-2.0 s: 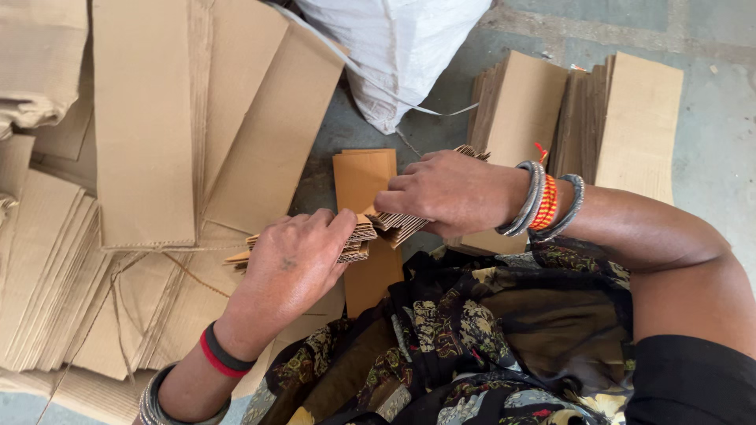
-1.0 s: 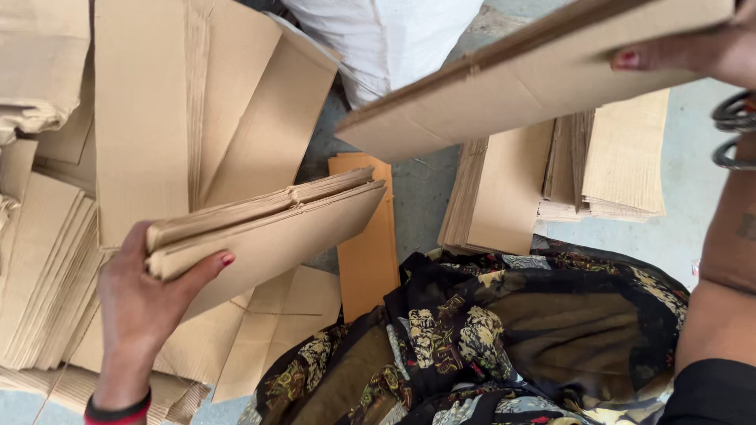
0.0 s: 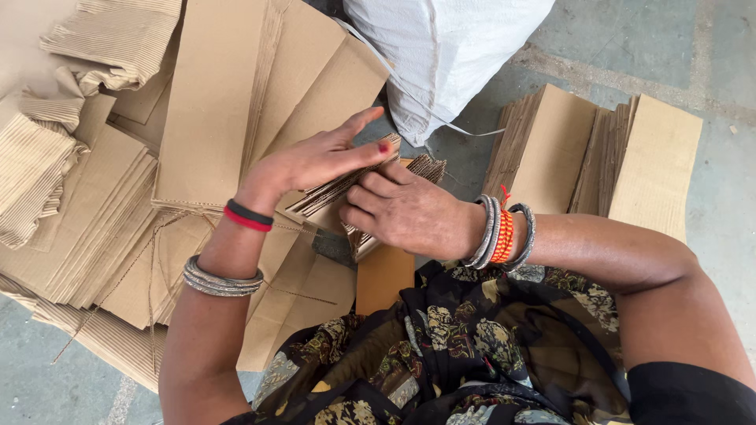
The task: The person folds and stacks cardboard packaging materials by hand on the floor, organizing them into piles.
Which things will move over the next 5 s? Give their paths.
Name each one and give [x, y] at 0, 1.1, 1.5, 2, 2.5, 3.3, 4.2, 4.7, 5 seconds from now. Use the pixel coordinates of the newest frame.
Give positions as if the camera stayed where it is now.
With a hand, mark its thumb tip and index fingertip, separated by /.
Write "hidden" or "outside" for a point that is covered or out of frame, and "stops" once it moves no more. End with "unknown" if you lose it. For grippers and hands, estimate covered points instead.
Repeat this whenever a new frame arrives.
bundle of narrow cardboard strips: [390, 213] [368, 211] [380, 200] [379, 206] [388, 204] [389, 166] [386, 228] [437, 222] [507, 203]
bundle of narrow cardboard strips: [340, 189] [338, 196] [345, 159] [351, 171] [379, 172] hidden hidden hidden hidden
left hand: [384, 159]/[376, 111] [380, 244]/[319, 161] [358, 225]/[337, 172] [367, 238]/[326, 179] [388, 245]/[356, 163] [383, 169]/[360, 152] [382, 212]/[359, 200] [426, 211]/[411, 198] [500, 196]/[474, 164]
right hand: [381, 221]/[357, 210] [380, 241]/[328, 158] [444, 209]/[438, 92] [391, 237]/[385, 195] [409, 231]/[422, 159] [412, 181]/[429, 157] [404, 211]/[408, 211] [444, 200]/[451, 187] [525, 190]/[540, 179]

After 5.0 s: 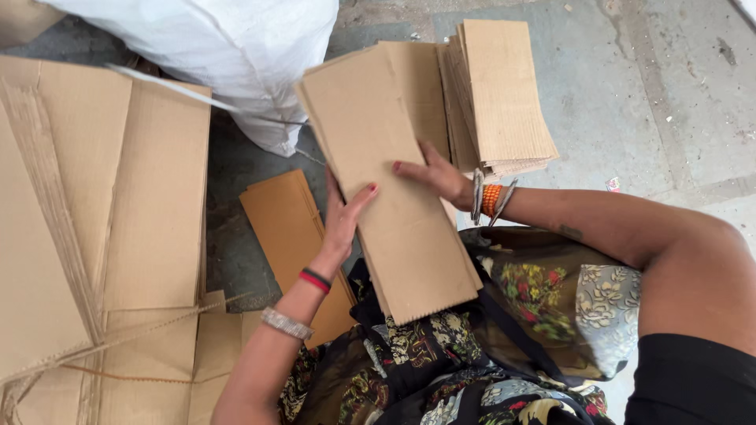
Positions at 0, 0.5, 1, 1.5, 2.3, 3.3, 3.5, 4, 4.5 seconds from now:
bundle of narrow cardboard strips: [390, 183] [421, 115] [423, 124] [432, 111] [432, 111] [432, 111] [432, 111] hidden hidden
orange-faced stack of cardboard strips: [293, 248] [293, 248] [293, 248] [290, 254] [291, 249] [323, 191] [371, 158] [428, 108] [423, 114]
left hand: [372, 187]/[340, 158] [408, 112]/[370, 89] [413, 119]/[369, 92] [300, 201]/[273, 193] [296, 233]/[282, 235] [300, 201]/[293, 161] [334, 173]/[325, 142] [390, 110]/[367, 71] [394, 121]/[372, 86]
right hand: [397, 166]/[416, 139] [433, 94]/[453, 77] [428, 132]/[454, 74] [383, 195]/[366, 152] [308, 241]/[316, 231] [384, 221]/[357, 230] [406, 184]/[383, 188] [453, 107]/[427, 97] [453, 111]/[425, 90]

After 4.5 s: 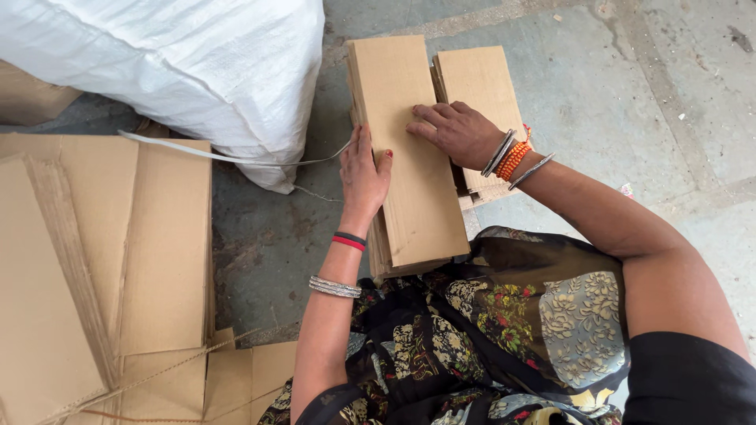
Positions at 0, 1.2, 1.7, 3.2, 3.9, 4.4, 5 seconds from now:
orange-faced stack of cardboard strips: [409, 148] [433, 142] [433, 142] [433, 142] [433, 142] hidden hidden
stack of long tan cardboard strips: [41, 289] [25, 279] [93, 279] outside [268, 206] [414, 140] [421, 135]
thin cardboard trim scraps: [124, 390] [124, 390] hidden [276, 214] [267, 211] stops
left hand: [386, 155]/[362, 125] [54, 332]/outside [148, 328]/[129, 318] outside [276, 252]/[249, 194] [403, 167]/[392, 140] [390, 175]/[359, 140]
right hand: [441, 141]/[411, 124] [101, 331]/[128, 296] [183, 303]/[197, 284] [184, 233]/[172, 187] [331, 171]/[335, 111] [441, 130]/[447, 118] [449, 133]/[462, 107]

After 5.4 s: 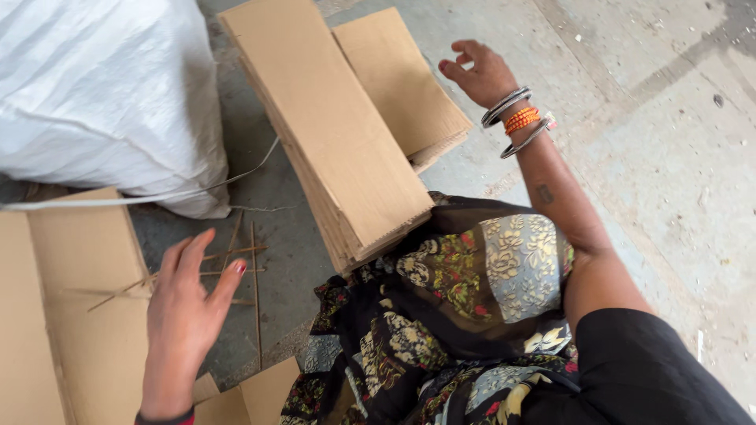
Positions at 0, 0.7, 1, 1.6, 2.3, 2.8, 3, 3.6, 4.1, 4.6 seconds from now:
stack of wide scored cardboard sheets: outside outside outside outside outside outside outside [123, 399] [165, 357] [192, 337]
left hand: [241, 264]/[209, 231] [247, 356]/[231, 324] [229, 388]/[218, 365] outside outside outside outside outside outside outside
right hand: [441, 66]/[456, 45] [475, 102]/[471, 63] [338, 305]/[312, 269] outside outside outside outside [163, 370]/[171, 360] [206, 344]/[219, 325] [254, 275]/[260, 266]

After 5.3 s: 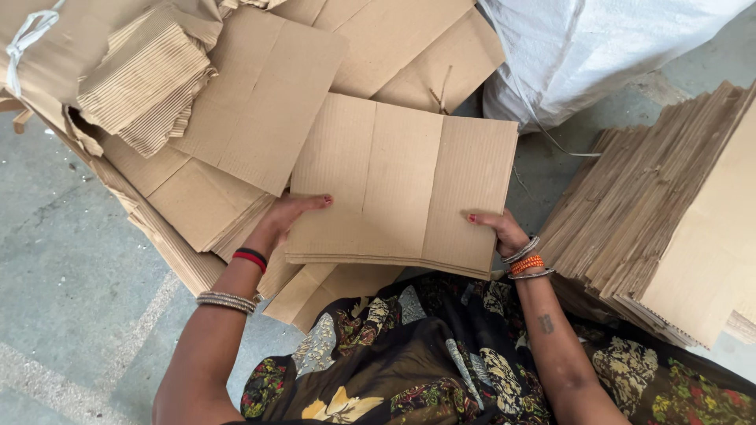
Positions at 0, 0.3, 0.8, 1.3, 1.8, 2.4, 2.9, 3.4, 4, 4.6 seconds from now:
stack of wide scored cardboard sheets: [399, 185] [395, 185] [410, 195] [409, 171] [366, 151] [350, 150] [297, 130] [318, 139] [303, 147] [310, 155]
left hand: [327, 204]/[330, 202] [316, 203]/[316, 203] [303, 217]/[309, 182] [300, 203]/[298, 173] [278, 198]/[270, 174] [244, 202]/[241, 172] [240, 180]/[216, 162] [208, 120]/[190, 117] [206, 150]/[197, 129] [230, 97]/[223, 112]
right hand: [474, 217]/[473, 203] [475, 214]/[472, 201] [529, 250]/[500, 212] [518, 213]/[497, 174] [481, 191]/[487, 158] [475, 191]/[473, 152] [380, 118]/[396, 64] [265, 167]/[253, 120] [273, 188]/[254, 148] [256, 126]/[238, 90]

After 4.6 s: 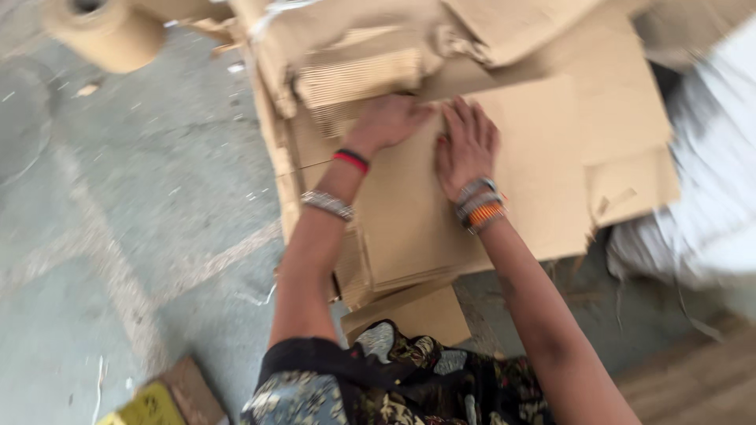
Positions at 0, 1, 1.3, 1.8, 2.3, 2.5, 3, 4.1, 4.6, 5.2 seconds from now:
stack of wide scored cardboard sheets: [467, 189] [468, 194] [470, 191] [482, 188] [489, 190] [484, 208] [495, 248] [517, 211] [505, 270] [490, 225]
left hand: [432, 108]/[411, 114] [445, 115]/[425, 121] [453, 119]/[425, 126] [396, 145]/[387, 114] [411, 203]/[405, 175] [413, 226]/[418, 195] [422, 269]/[440, 248] [439, 220]/[444, 197] [425, 256]/[450, 237] [438, 221]/[452, 193]
right hand: [442, 143]/[447, 107] [446, 96]/[451, 102] [449, 91]/[452, 101] [472, 86]/[473, 93] [502, 87]/[509, 106] [547, 90]/[523, 120] [604, 120]/[526, 151] [619, 111]/[589, 121] [639, 146]/[554, 161] [610, 90]/[544, 115]

